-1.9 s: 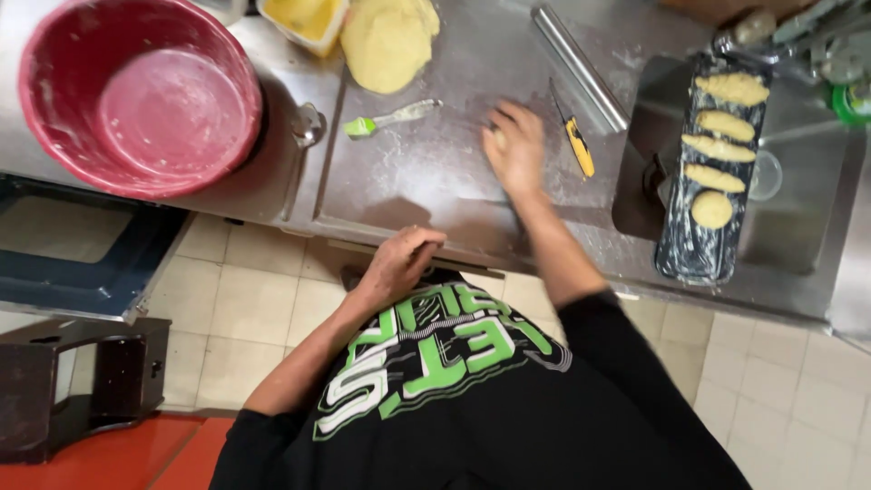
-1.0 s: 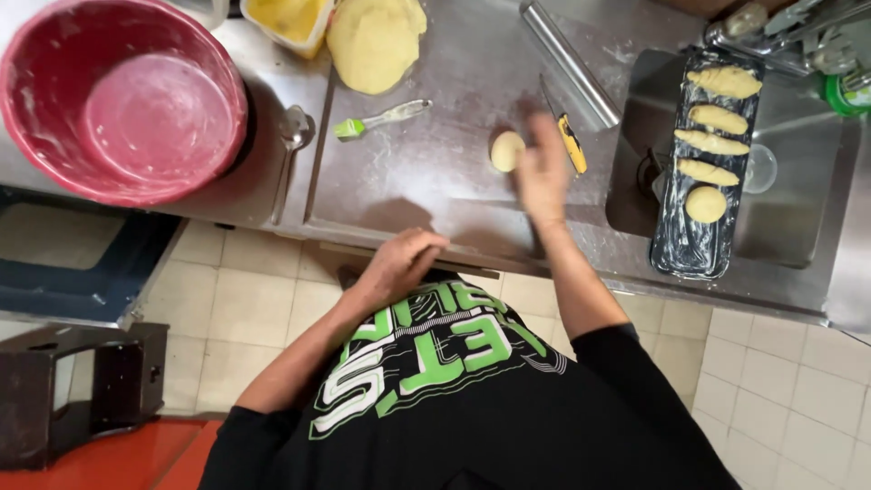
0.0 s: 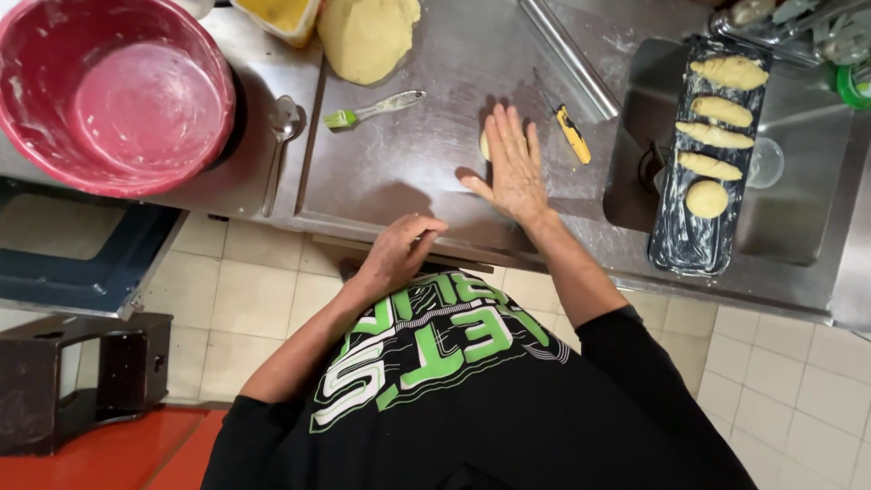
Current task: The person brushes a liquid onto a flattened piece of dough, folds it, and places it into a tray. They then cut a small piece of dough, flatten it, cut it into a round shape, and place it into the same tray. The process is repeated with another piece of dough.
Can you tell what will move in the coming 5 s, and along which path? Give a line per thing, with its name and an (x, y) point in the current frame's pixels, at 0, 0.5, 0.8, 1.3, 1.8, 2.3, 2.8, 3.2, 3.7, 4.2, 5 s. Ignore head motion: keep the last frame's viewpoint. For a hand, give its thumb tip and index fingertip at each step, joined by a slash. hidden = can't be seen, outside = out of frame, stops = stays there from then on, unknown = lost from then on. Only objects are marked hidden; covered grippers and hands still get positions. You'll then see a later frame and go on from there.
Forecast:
left hand: (437, 236)/(447, 230) (456, 234)/(466, 226) (479, 187)/(488, 164) (484, 193)/(492, 154) (491, 171)/(500, 128) (482, 170)/(487, 144) (495, 191)/(511, 151) (497, 193)/(505, 143) (487, 204)/(494, 153) (488, 181)/(491, 148) (491, 190)/(494, 150)
right hand: (456, 178)/(486, 117) (476, 185)/(513, 119) (474, 195)/(508, 135) (475, 205)/(501, 149) (487, 172)/(502, 116) (491, 194)/(507, 154) (484, 206)/(505, 161) (480, 195)/(506, 134) (474, 208)/(502, 149) (480, 171)/(494, 124) (477, 217)/(495, 167)

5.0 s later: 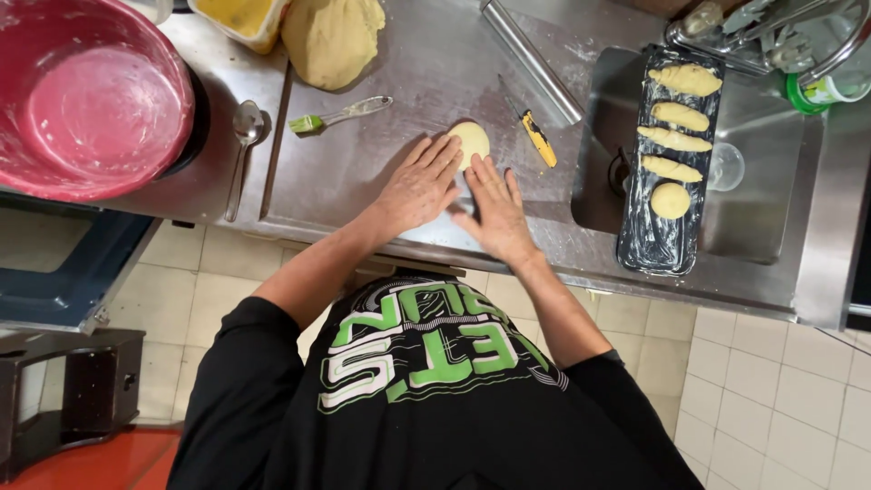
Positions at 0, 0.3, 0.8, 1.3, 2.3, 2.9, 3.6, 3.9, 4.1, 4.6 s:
yellow-handled knife: (531, 127) (531, 127) (531, 127) (529, 128) (485, 158) (487, 164) (491, 195) (496, 208) (519, 219) (518, 135)
left hand: (460, 193)/(462, 153) (460, 194)/(467, 157) (475, 165)/(481, 117) (467, 168)/(473, 126) (460, 171)/(464, 135) (462, 170)/(463, 136) (461, 170)/(463, 135) (461, 169)/(464, 134) (461, 170)/(464, 131) (469, 177)/(467, 121)
right hand: (446, 220)/(464, 170) (446, 193)/(466, 138) (506, 149)/(523, 124) (526, 146)/(538, 123) (489, 173)/(487, 155) (490, 185)/(489, 165) (493, 222)/(495, 201) (497, 235)/(498, 215) (523, 240)/(523, 225) (521, 151)/(525, 131)

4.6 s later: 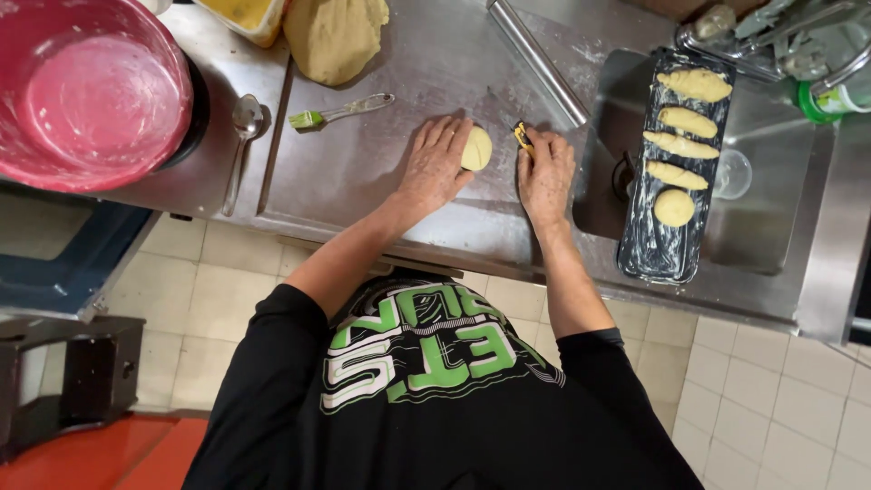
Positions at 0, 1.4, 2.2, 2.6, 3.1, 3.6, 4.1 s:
small round dough piece: (472, 147) (517, 178) (687, 262) (671, 253) (667, 248) (671, 249) (644, 247)
left hand: (470, 177)/(469, 120) (508, 169)/(517, 150) (675, 251)/(685, 239) (658, 240)/(665, 230) (653, 249)/(659, 240) (660, 251)/(658, 245) (614, 184)/(615, 178)
right hand: (523, 152)/(528, 132) (535, 174)/(536, 156) (709, 256)/(710, 249) (697, 245)/(694, 235) (681, 249)/(682, 237) (685, 253)/(687, 242) (726, 188)/(705, 180)

